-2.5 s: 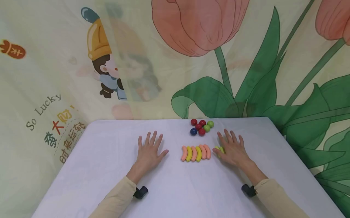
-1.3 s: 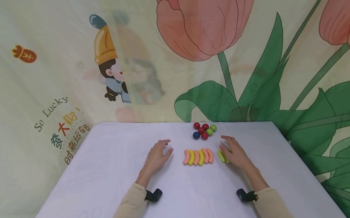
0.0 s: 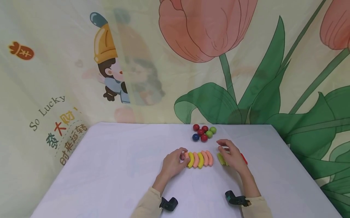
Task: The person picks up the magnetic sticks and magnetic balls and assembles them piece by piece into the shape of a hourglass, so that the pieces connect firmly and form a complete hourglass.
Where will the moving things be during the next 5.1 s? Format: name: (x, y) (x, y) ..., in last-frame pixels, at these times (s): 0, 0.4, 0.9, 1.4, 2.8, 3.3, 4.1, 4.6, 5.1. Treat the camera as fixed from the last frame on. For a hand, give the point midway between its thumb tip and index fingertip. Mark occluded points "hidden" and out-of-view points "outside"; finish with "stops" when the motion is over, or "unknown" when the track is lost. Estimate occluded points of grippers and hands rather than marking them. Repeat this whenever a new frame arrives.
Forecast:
pink curved magnetic stick: (186, 158) (184, 156) (181, 157) (179, 155) (176, 165) (175, 170) (174, 174) (172, 167) (170, 159)
left hand: (187, 156) (186, 154) (184, 157) (180, 155) (176, 159) (177, 164) (176, 168) (173, 161) (171, 153)
right hand: (218, 145) (219, 145) (218, 147) (218, 148) (213, 151) stops

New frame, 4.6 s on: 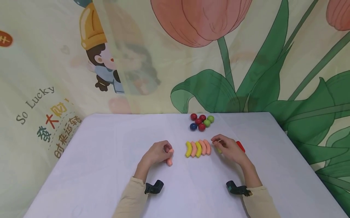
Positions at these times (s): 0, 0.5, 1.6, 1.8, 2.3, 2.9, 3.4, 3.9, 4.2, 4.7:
pink curved magnetic stick: (170, 158) (168, 150) stops
blue magnetic ball: (193, 127) (193, 127) (193, 127) (193, 127) (193, 127) (191, 129) (189, 131) (186, 133) (184, 135) (179, 137)
left hand: (171, 153) (169, 144) stops
right hand: (212, 143) (211, 141) (197, 130) (195, 128) (191, 128) (189, 130) (187, 131) (184, 134) (182, 135) (178, 137)

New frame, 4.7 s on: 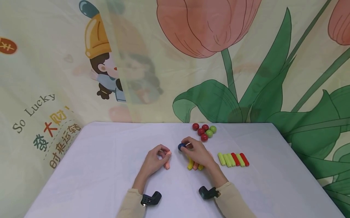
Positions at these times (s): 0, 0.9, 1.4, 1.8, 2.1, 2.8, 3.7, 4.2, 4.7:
pink curved magnetic stick: (167, 161) (166, 162) (167, 162) (168, 165) (169, 165) (168, 166) stops
blue magnetic ball: (182, 147) (175, 152) stops
yellow curved magnetic stick: (191, 162) (191, 162) (191, 162) (191, 162) (191, 162) (191, 162) (192, 159) (191, 155) (191, 153)
right hand: (180, 146) (179, 150) (188, 152) (190, 155) (191, 156) (190, 159) (191, 156) (190, 154) (189, 152)

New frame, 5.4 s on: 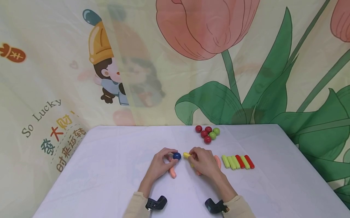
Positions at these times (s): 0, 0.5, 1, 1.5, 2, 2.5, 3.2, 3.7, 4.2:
right hand: (188, 157) (186, 159) (186, 159) (186, 159) (186, 159) (186, 158) (190, 154) (194, 150) (200, 146)

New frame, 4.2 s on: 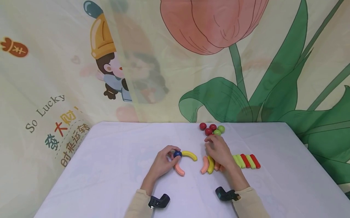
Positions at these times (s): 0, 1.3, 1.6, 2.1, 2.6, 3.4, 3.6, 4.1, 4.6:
pink curved magnetic stick: (178, 170) (179, 169) (180, 169) (180, 168) (182, 167) (183, 165) (183, 164) (184, 166) (185, 169)
yellow curved magnetic stick: (190, 154) (189, 153) (189, 153) (188, 151) (187, 150) (186, 148) (185, 148) (186, 148) (183, 151)
red magnetic ball: (211, 139) (213, 140) (213, 142) (211, 144) (205, 146) (200, 149) (198, 149) (196, 150) (193, 150)
right hand: (205, 144) (209, 141) (210, 142) (207, 143) (203, 145) (198, 149) (197, 150) (196, 151) (194, 150)

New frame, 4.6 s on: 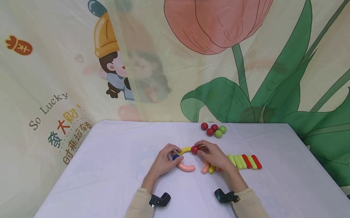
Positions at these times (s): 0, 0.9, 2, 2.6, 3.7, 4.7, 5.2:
blue magnetic ball: (176, 158) hidden (173, 166) stops
yellow curved magnetic stick: (185, 150) (180, 154) (178, 151) stops
red magnetic ball: (195, 150) (191, 153) stops
pink curved magnetic stick: (207, 167) (207, 167) (205, 162) (204, 161) (203, 157) (200, 155) (200, 155)
right hand: (195, 150) (198, 150) (203, 155) (201, 154) (199, 154) (195, 154) (195, 154)

